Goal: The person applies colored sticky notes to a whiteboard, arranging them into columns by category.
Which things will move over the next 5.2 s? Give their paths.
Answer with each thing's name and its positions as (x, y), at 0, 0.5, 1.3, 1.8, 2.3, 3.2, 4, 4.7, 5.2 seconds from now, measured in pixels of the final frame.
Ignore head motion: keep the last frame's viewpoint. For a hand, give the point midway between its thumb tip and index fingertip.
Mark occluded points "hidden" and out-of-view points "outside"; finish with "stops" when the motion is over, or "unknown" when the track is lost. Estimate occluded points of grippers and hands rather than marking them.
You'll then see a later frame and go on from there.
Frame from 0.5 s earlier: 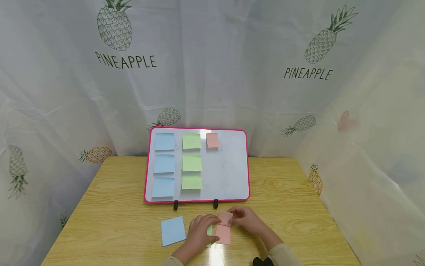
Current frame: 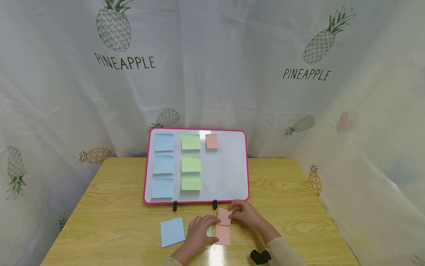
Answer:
pink sticky note: (224, 217) (225, 215) (226, 211) (226, 201) (226, 187) (218, 162) (216, 162) stops
left hand: (222, 235) (221, 234) (221, 236) (221, 237) (220, 221) (203, 171) (202, 167) (211, 168) (213, 169)
right hand: (230, 217) (230, 213) (231, 207) (231, 198) (230, 182) (225, 167) (220, 168) (218, 169) (217, 169)

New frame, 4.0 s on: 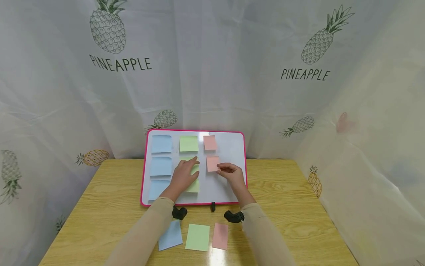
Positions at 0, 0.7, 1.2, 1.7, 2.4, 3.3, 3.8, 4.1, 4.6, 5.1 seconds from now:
left hand: (199, 169) (209, 169) (211, 170) (211, 170) (210, 173) (213, 191) (215, 210) (216, 221) (216, 236) (217, 238)
right hand: (218, 170) (216, 171) (215, 170) (215, 168) (218, 170) (221, 199) (221, 219) (221, 231) (222, 243) (222, 245)

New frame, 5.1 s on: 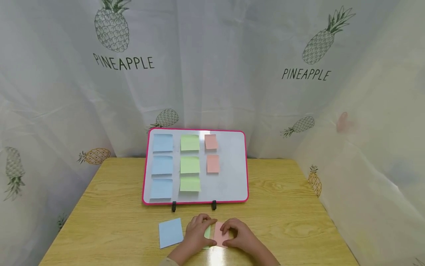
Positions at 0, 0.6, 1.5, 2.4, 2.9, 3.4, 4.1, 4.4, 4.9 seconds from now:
pink sticky note: (221, 233) (221, 233) (223, 226) (224, 221) (224, 218) (223, 217) (224, 213) (226, 208) (228, 200)
right hand: (223, 243) (223, 243) (224, 229) (228, 224) (228, 218) (228, 215) (229, 209) (232, 205) (235, 198)

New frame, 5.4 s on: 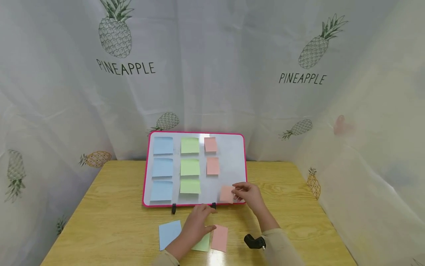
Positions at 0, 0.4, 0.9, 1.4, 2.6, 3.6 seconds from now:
pink sticky note: (227, 194) (220, 188) (215, 186) (213, 187) stops
left hand: (217, 224) (205, 200) (202, 195) (203, 194) (211, 195) unknown
right hand: (234, 190) (228, 191) (221, 194) (218, 195) stops

